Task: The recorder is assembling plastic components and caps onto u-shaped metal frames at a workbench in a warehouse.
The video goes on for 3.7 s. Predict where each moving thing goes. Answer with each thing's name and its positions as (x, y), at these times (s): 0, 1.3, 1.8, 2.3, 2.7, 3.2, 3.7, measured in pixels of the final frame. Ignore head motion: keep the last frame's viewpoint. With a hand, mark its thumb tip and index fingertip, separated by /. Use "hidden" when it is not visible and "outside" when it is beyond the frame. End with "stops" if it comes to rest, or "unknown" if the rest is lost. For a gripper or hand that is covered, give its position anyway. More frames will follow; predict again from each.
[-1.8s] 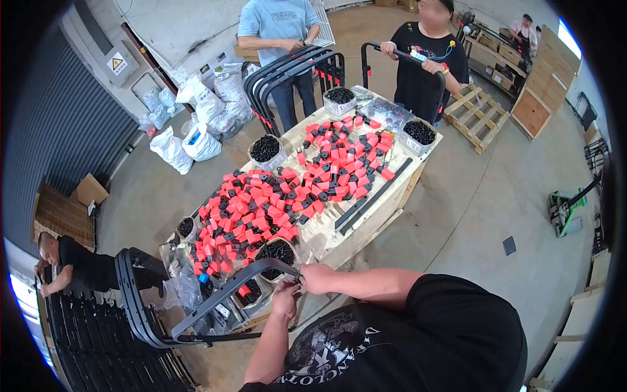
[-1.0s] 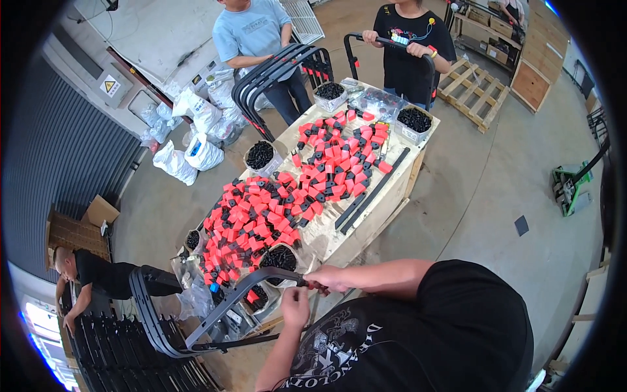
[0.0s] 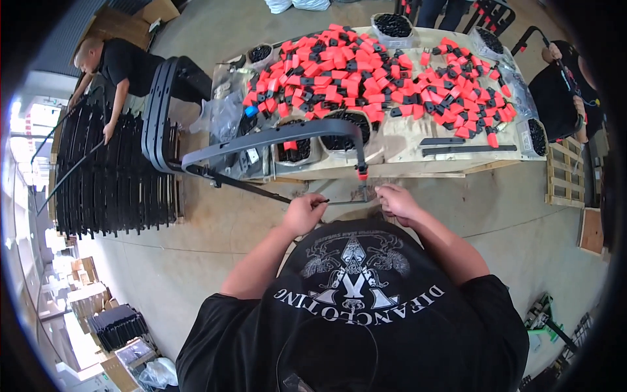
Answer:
red and black plastic latch: hidden (270, 190) (232, 211) (232, 193) stops
small black bolt: (322, 202) (236, 211) (228, 200) (221, 189) (220, 186) hidden hidden
left hand: (326, 209)/(322, 204) (232, 212)/(234, 213) (229, 215)/(233, 205) (216, 191)/(218, 189) (215, 187)/(220, 186) (222, 185)/(226, 187) (223, 191)/(225, 183)
right hand: (378, 189)/(379, 195) (279, 190)/(281, 195) (235, 224)/(242, 217) (227, 205)/(238, 196) (230, 201)/(238, 188) (225, 203)/(232, 197) (227, 200)/(233, 196)

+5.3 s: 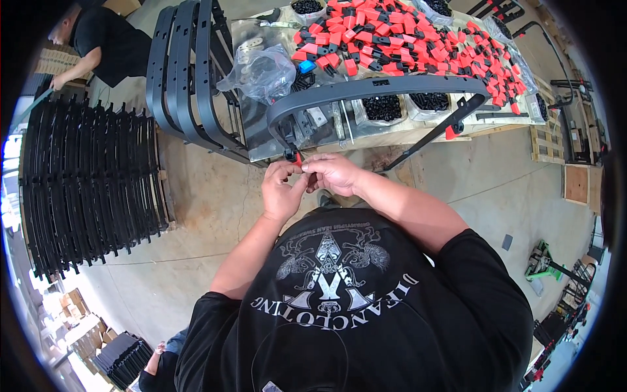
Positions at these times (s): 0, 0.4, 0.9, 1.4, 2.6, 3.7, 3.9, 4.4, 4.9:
yellow and black T-handle wrench: hidden hidden hidden hidden hidden (327, 165) (328, 173) (264, 173) (273, 156)
silver ratchet spanner: (338, 122) (338, 122) (338, 122) (338, 122) hidden (343, 168) (351, 177) (385, 183) (353, 211)
left hand: (305, 176)/(299, 171) (285, 157)/(282, 157) (287, 157)/(282, 164) (287, 157)/(283, 164) (287, 157)/(282, 163) (316, 162)/(313, 158) (326, 181)/(320, 172) (255, 170)/(255, 164) (279, 149)/(271, 148)
right hand: (306, 166)/(304, 170) (300, 154)/(300, 152) (297, 150)/(300, 158) (299, 145)/(301, 156) (329, 127)/(338, 116) (362, 186)/(339, 165) (371, 193)/(347, 175) (384, 191)/(383, 181) (357, 220)/(361, 208)

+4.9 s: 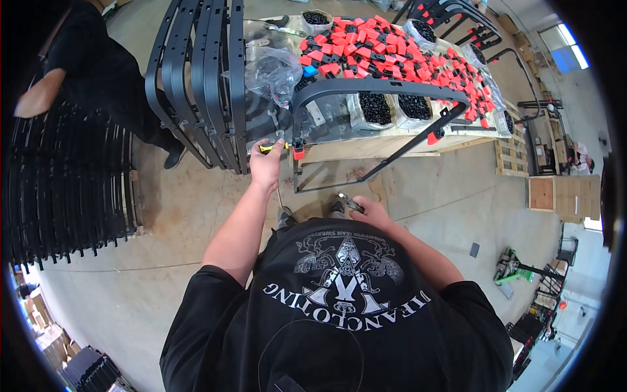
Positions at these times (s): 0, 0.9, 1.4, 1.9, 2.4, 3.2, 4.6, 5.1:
silver ratchet spanner: (351, 203) (343, 210) (341, 209) (331, 176) (306, 153) (306, 180) (309, 176) (310, 151)
right hand: (352, 213)/(354, 203) (343, 225)/(347, 213) (342, 222)/(346, 210) (325, 182)/(325, 178) (306, 166)/(308, 160) (297, 163)/(297, 168) (301, 169)/(299, 175) (303, 166)/(305, 168)

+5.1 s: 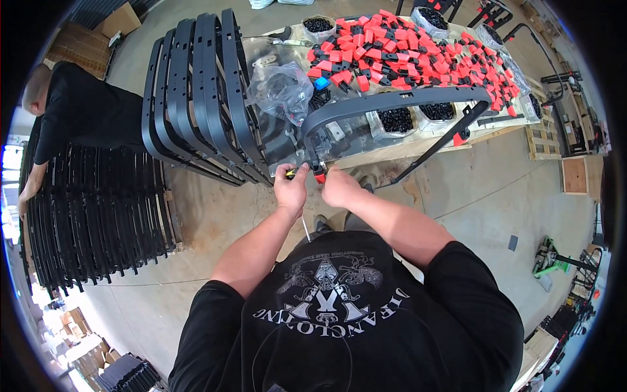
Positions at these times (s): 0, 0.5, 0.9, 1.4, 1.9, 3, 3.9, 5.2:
yellow and black T-handle wrench: (294, 173) (287, 179) (286, 178) (287, 177) (289, 177) (357, 181) (470, 139) (457, 130)
silver ratchet spanner: (325, 171) (326, 197) (326, 195) (327, 191) (322, 188) (399, 190) hidden (452, 158)
left hand: (304, 166)/(296, 169) (297, 169)/(289, 172) (298, 169)/(290, 173) (299, 169)/(282, 168) (309, 183)/(302, 185) (355, 196)/(353, 195) (447, 147)/(433, 136) (460, 156)/(453, 156)
right hand: (322, 187)/(325, 188) (319, 198)/(320, 201) (315, 200)/(322, 197) (320, 205)/(326, 189) (315, 210)/(331, 195) (397, 197)/(394, 193) (470, 140)/(465, 138) (459, 122)/(457, 136)

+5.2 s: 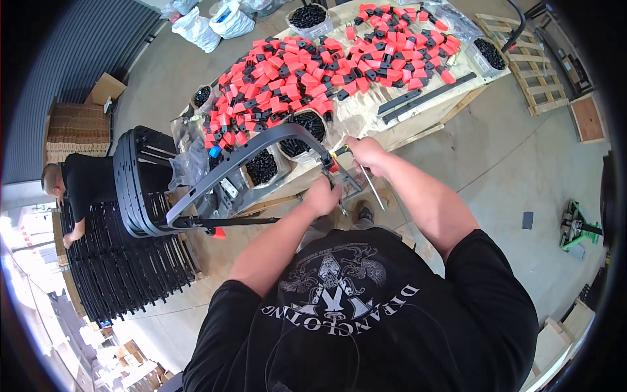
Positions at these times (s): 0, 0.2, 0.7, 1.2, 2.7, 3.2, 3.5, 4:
yellow and black T-handle wrench: (346, 150) (345, 150) (354, 146) (357, 144) (352, 147) (353, 146) (350, 146) (376, 137)
silver ratchet spanner: (333, 190) (331, 186) (333, 188) (329, 183) (332, 191) (337, 189) (324, 199) (274, 188)
left hand: (342, 185)/(341, 184) (335, 175)/(340, 185) (337, 181)/(337, 181) (334, 173)/(342, 177) (339, 182)/(337, 188) (341, 183)/(334, 183) (330, 183)/(329, 185) (285, 191)/(285, 190)
right hand: (347, 139)/(349, 156) (349, 137)/(348, 153) (340, 149)/(352, 152) (340, 149)/(351, 153) (340, 157)/(354, 156) (353, 179)/(363, 166) (350, 161)/(362, 137) (362, 142)/(381, 132)

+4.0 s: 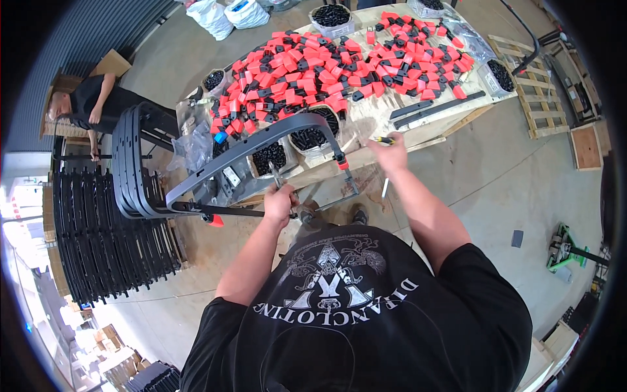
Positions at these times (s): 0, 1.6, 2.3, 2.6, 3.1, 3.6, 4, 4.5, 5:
dark grey U-shaped metal frame: (245, 147) (257, 151) (254, 164) (252, 164) (239, 167) (236, 169) (235, 168) (244, 167) (248, 162)
red and black plastic latch: (341, 162) (339, 155) (333, 168) (329, 165) (326, 167) (326, 170) (324, 169) (327, 162) (329, 161)
red and black plastic latch: (214, 220) (210, 216) (207, 217) (206, 219) (203, 226) (201, 228) (197, 225) (207, 224) (211, 221)
yellow and black T-handle wrench: (383, 141) (265, 144) stops
silver ratchet spanner: (279, 181) (262, 175) stops
left hand: (289, 186)/(290, 184) (222, 209)/(220, 213) (225, 215)/(221, 216) (229, 221)/(225, 223) (211, 221)/(220, 218) (211, 219)/(219, 223) (212, 220)/(213, 224) (228, 222)/(227, 228) (234, 219)/(224, 207)
right hand: (371, 144)/(389, 137) (338, 154)/(355, 148) (348, 160)/(345, 163) (342, 155)/(345, 169) (343, 154)/(346, 168) (342, 154)/(347, 167) (341, 154)/(346, 168) (340, 165)/(348, 170) (343, 168)/(352, 173)

